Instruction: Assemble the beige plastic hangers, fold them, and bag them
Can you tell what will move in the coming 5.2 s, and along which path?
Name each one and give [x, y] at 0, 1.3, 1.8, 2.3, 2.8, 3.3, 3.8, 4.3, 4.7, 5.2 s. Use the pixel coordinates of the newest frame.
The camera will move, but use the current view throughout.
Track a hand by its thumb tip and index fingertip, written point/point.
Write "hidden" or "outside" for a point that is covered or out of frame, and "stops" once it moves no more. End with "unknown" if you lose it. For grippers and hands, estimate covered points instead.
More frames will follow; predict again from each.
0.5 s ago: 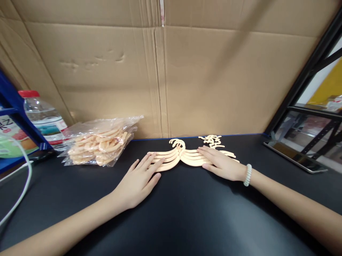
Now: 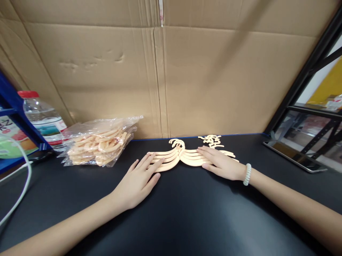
beige plastic folding hanger: [180, 160] [180, 160] [180, 160] [180, 160] [180, 160] [180, 160] [180, 160] [180, 160] [180, 167] [196, 156]
beige curved hanger end piece: hidden hidden hidden hidden [208, 137] [208, 124] [156, 165] [140, 160] [131, 160] [129, 164]
left hand: [158, 174]/[163, 160] [159, 174]/[162, 160] [158, 174]/[162, 160] [158, 174]/[162, 161] [158, 174]/[162, 161] [158, 173]/[163, 159] [167, 176]/[168, 170] [156, 166]/[154, 177] [153, 162]/[148, 171] [154, 166]/[152, 177]
right hand: [202, 164]/[197, 151] [213, 148]/[207, 145] [213, 147]/[208, 144] [212, 139]/[204, 137] [206, 138]/[205, 141] [213, 117]/[210, 121] [167, 160]/[162, 161] [166, 181]/[168, 173] [183, 168]/[180, 168] [195, 154]/[190, 144]

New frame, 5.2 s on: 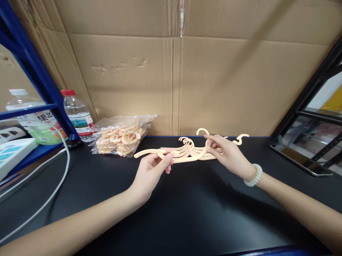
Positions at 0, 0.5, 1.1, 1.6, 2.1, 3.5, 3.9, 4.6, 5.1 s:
beige plastic folding hanger: [207, 150] [212, 149] [215, 150] [216, 149] [217, 150] [215, 155] stops
beige curved hanger end piece: [155, 151] [160, 154] [159, 145] [160, 149] [163, 150] [165, 152] stops
left hand: [175, 154]/[173, 163] [181, 162]/[177, 165] [177, 155]/[173, 158] [176, 155]/[173, 159] [176, 157]/[173, 160] [179, 163]/[174, 166] [180, 169]/[172, 169] [181, 161]/[176, 164] [181, 164]/[175, 167]
right hand: [207, 148]/[202, 140] [211, 150]/[209, 147] [214, 152]/[213, 153] [215, 151]/[213, 152] [215, 152]/[213, 152] [215, 155]/[214, 156] [213, 157]/[212, 159] [215, 155]/[214, 156] [215, 157]/[214, 159]

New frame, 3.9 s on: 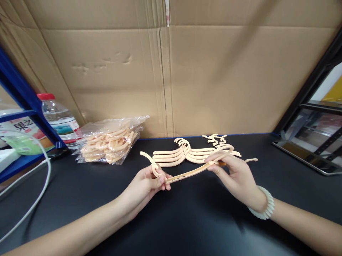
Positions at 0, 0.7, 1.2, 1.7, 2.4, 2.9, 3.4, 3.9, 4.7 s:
beige plastic folding hanger: [211, 164] [212, 161] [212, 162] [212, 163] [212, 162] [211, 162] [210, 167] [213, 164] [215, 155]
beige curved hanger end piece: [152, 162] [152, 159] [153, 161] [153, 162] [154, 162] [153, 162] [150, 164] [149, 168] [145, 169]
left hand: [171, 180]/[162, 180] [170, 171]/[166, 175] [171, 175]/[165, 178] [171, 175]/[166, 179] [170, 176]/[165, 180] [170, 178]/[165, 182] [171, 182]/[163, 181] [174, 181]/[165, 182] [168, 166]/[166, 172]
right hand: [209, 164]/[208, 167] [212, 162]/[210, 163] [211, 164]/[209, 167] [212, 163]/[209, 165] [211, 163]/[209, 164] [211, 163]/[209, 164] [209, 167]/[207, 169] [211, 165]/[209, 166] [213, 155]/[215, 153]

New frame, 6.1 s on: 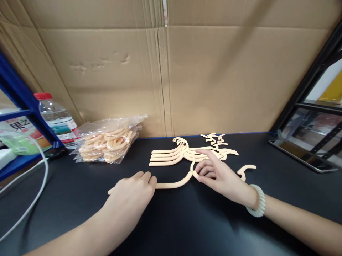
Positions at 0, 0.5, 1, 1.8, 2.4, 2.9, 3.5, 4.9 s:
beige plastic folding hanger: [192, 174] [186, 181] stops
beige plastic folding hanger: [183, 156] [183, 156] [183, 157] [188, 164] [188, 166] [187, 167] [188, 171] [188, 165]
beige curved hanger end piece: [112, 191] [115, 200] [118, 210] [118, 210] [118, 210] [118, 210] [118, 210] hidden
beige curved hanger end piece: hidden hidden hidden hidden [209, 137] [208, 133] [168, 160] [144, 157]
left hand: [154, 186]/[150, 198] [148, 194]/[150, 192] [155, 165]/[157, 165] [160, 163]/[161, 165] [157, 164]/[160, 166] [156, 166]/[160, 168] [170, 171]/[173, 174] [155, 157]/[158, 157]
right hand: [198, 177]/[194, 153] [198, 174]/[189, 164] [201, 159]/[198, 159] [200, 156]/[201, 160] [208, 139]/[207, 137] [206, 130]/[208, 132] [174, 158]/[180, 157] [191, 159]/[194, 159]

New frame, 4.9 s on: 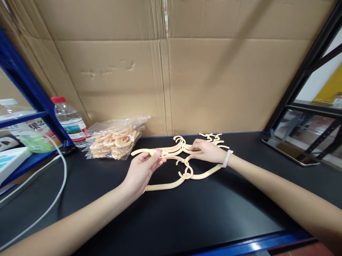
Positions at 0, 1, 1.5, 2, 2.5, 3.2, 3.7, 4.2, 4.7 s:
beige plastic folding hanger: [186, 160] [186, 154] [199, 138] [194, 144] [196, 148] [189, 149] [194, 147] [186, 142] [197, 153]
beige curved hanger end piece: [150, 151] [148, 150] [146, 149] [150, 151] [153, 151] [153, 154] [159, 161] [151, 156] [161, 169]
left hand: [159, 151]/[161, 152] [158, 149]/[160, 152] [160, 149]/[156, 152] [167, 157]/[162, 154] [169, 160]/[165, 157] [168, 160]/[164, 162] [171, 169]/[168, 169] [166, 161]/[164, 160] [176, 173]/[173, 176]
right hand: [190, 155]/[192, 155] [187, 154]/[187, 154] [200, 136]/[197, 141] [198, 143]/[200, 147] [192, 148]/[197, 149] [193, 149]/[194, 148] [198, 139]/[198, 144] [190, 150]/[187, 139] [181, 167]/[180, 164]

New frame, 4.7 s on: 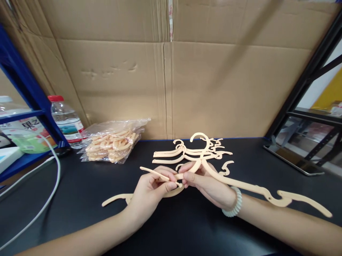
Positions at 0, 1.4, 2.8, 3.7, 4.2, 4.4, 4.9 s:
beige plastic folding hanger: [201, 160] [216, 156] [215, 165] [204, 166] [194, 181] [188, 177] [191, 176]
beige curved hanger end piece: [162, 176] [150, 159] [153, 160] [126, 197] [124, 194] [123, 193] [121, 197]
left hand: [177, 182]/[175, 185] [168, 165]/[164, 167] [169, 170]/[161, 175] [174, 192]/[182, 186] [153, 204]/[165, 205] [153, 202]/[163, 205] [160, 190]/[164, 193]
right hand: [183, 175]/[182, 171] [194, 163]/[193, 163] [191, 176]/[189, 176] [186, 176]/[185, 177] [183, 208]/[179, 198] [186, 201]/[185, 195] [190, 179]/[197, 176]

